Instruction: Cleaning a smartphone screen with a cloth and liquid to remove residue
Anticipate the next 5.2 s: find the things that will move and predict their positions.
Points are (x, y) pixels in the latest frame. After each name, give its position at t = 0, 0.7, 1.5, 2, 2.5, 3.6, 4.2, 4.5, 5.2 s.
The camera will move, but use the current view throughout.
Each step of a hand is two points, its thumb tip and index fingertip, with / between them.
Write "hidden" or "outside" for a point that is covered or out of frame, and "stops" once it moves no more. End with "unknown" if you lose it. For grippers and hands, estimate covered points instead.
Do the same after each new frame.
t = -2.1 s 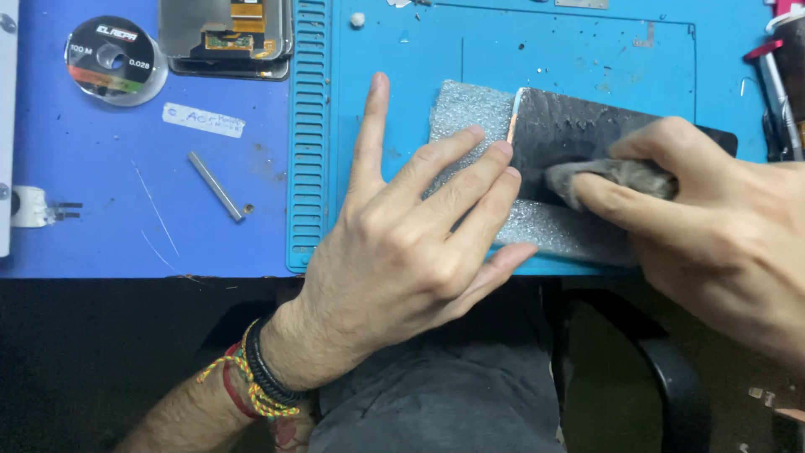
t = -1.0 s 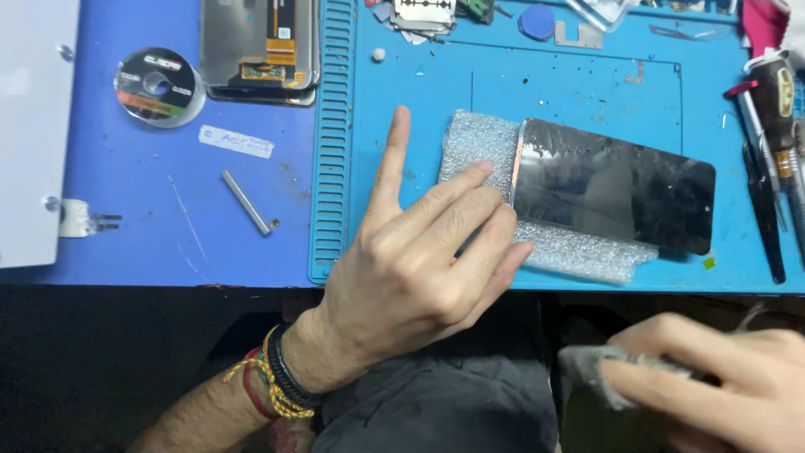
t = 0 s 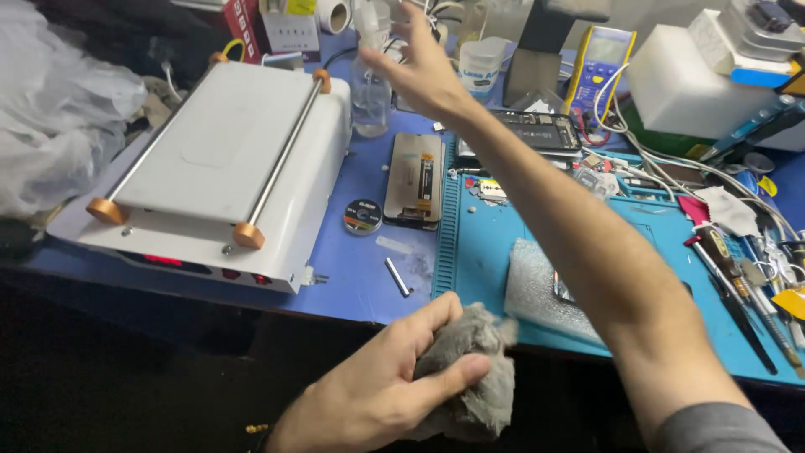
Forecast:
grey cleaning cloth: (472, 371) (438, 335) (372, 396) (401, 417) (408, 422) (647, 393) (716, 420) (762, 376) (668, 362)
clear spray bottle: (370, 82) (604, 229) outside (555, 306) (371, 90) (461, 140) hidden hidden hidden
black smartphone: (569, 284) (569, 284) (569, 284) (569, 284) (569, 284) (569, 284) (569, 284) (569, 284) (667, 264)
bubble wrap pad: (551, 292) (551, 292) (551, 292) (551, 292) (551, 292) (551, 292) (551, 292) (551, 292) (610, 318)
left hand: (490, 358)/(453, 361) (418, 291)/(464, 310) (331, 366)/(366, 324) (369, 390)/(419, 363) (382, 395)/(423, 384) (641, 364)/(626, 363) (655, 397)/(650, 400) (622, 340)/(611, 279) (597, 322)/(641, 212)
right hand: (363, 53)/outside (623, 196)/(549, 169) outside (549, 262)/(509, 239) (380, 38)/(383, 52) (665, 428)/(666, 430) (700, 430)/(657, 389) (747, 355)/(726, 359) (678, 365)/(674, 377)

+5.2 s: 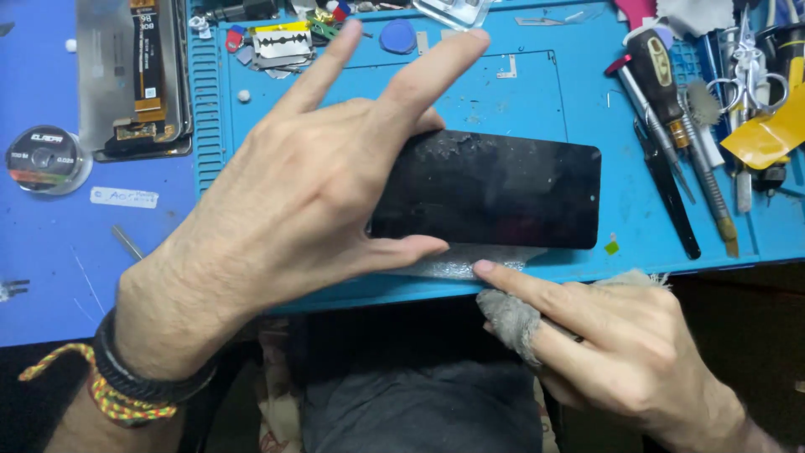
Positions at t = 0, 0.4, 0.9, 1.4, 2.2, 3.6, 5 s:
grey cleaning cloth: (518, 321) (528, 326) (510, 279) (593, 257) (489, 253) (524, 248) (531, 247)
black smartphone: (485, 190) (436, 208) (413, 203) (443, 212) (441, 206) (426, 210) (436, 211)
bubble wrap pad: (459, 245) (430, 218) (441, 215) stops
left hand: (438, 257)/(460, 60) (400, 270)/(354, 104) (369, 292)/(329, 175) (412, 311)/(358, 173) (389, 254)/(374, 159) (388, 258)/(365, 159) (396, 257)/(369, 156)
right hand: (521, 338)/(530, 333) (519, 341)/(504, 318) (517, 293)/(483, 251) (582, 276)/(563, 219) (508, 284)/(470, 240) (514, 258)/(524, 222) (515, 251)/(536, 241)

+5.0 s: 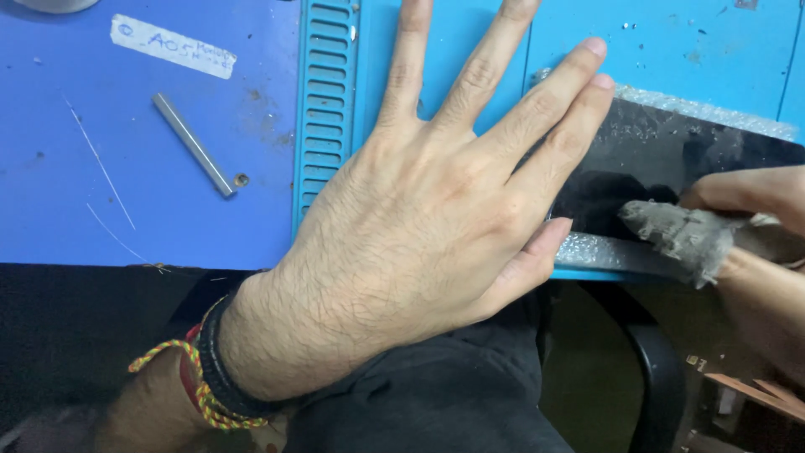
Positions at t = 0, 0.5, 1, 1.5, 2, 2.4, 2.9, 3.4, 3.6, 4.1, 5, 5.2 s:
grey cleaning cloth: (686, 235) (679, 234) (676, 226) (661, 221) (648, 218) (670, 222) (667, 211) (645, 212) (640, 216) (626, 190) (631, 179) (627, 186)
left hand: (572, 226)/(603, 77) (569, 225)/(605, 79) (564, 215)/(600, 81) (565, 219)/(604, 82) (568, 219)/(602, 74) (571, 219)/(602, 75) (571, 224)/(608, 83) (552, 229)/(602, 80) (551, 236)/(603, 77) (548, 235)/(580, 74) (551, 228)/(573, 76) (546, 228)/(572, 79)
right hand: (668, 237)/(685, 228) (666, 235)/(676, 200) (663, 229)/(686, 180) (689, 218)/(635, 204) (641, 222)/(653, 185) (677, 222)/(673, 188) (666, 217)/(663, 184) (665, 221)/(639, 210) (661, 218)/(626, 218) (658, 218)/(619, 205) (652, 200)/(592, 187) (652, 186)/(599, 183)

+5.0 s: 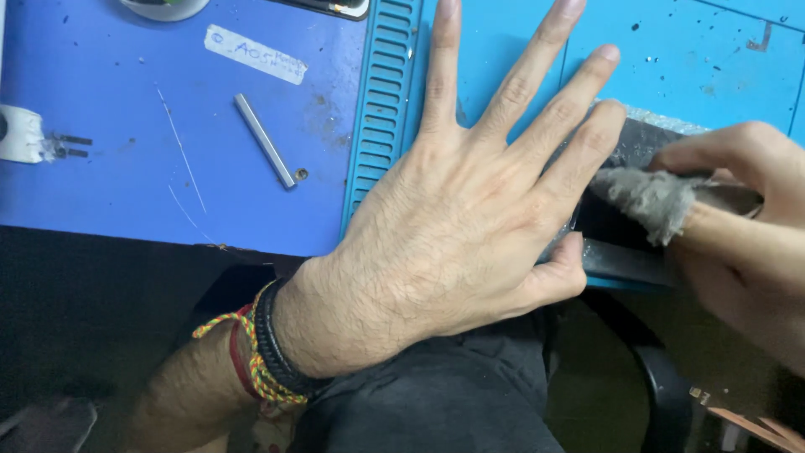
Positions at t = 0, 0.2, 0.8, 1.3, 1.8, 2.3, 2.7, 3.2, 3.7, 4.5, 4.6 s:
grey cleaning cloth: (652, 199) (647, 206) (640, 228) (653, 197) (648, 186) (648, 207) (648, 190) (652, 231) (663, 214) (695, 212) (655, 205)
black smartphone: (683, 191) (685, 192) (686, 193) (687, 195) (685, 191) (692, 194) (693, 194) (705, 200) (709, 195) (712, 184) (713, 184)
left hand: (580, 237)/(608, 104) (576, 237)/(608, 107) (575, 239)/(610, 108) (576, 241)/(608, 107) (576, 237)/(611, 110) (575, 240)/(610, 110) (579, 239)/(615, 110) (583, 237)/(615, 107) (595, 238)/(619, 107) (599, 242)/(628, 107) (597, 244)/(625, 106)
right hand: (670, 219)/(615, 204) (670, 206)/(621, 201) (670, 212)/(625, 206) (674, 204)/(620, 189) (665, 201)/(612, 185) (664, 218)/(615, 197) (676, 201)/(615, 195) (689, 218)/(631, 208) (686, 215)/(681, 208) (715, 215)/(681, 221) (708, 219)/(672, 218)

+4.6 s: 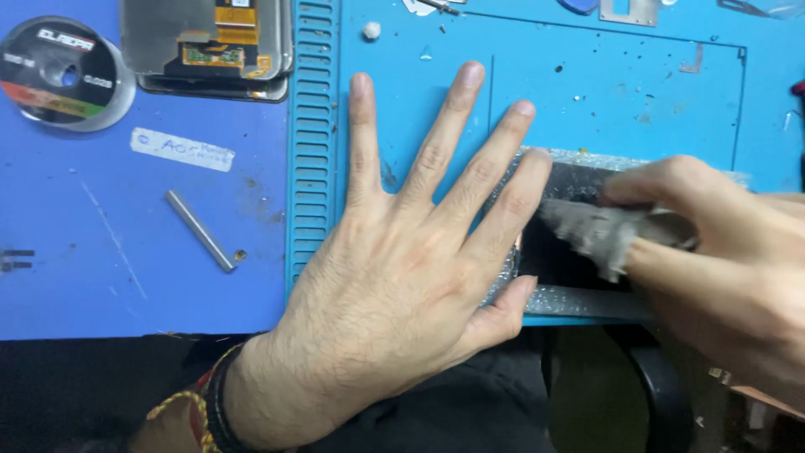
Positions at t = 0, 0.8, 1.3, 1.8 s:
grey cleaning cloth: (597, 233) (592, 226) (585, 230) (576, 225)
right hand: (647, 246)/(615, 245) (643, 211)/(598, 235) (632, 264)/(585, 231) (629, 281)/(590, 238)

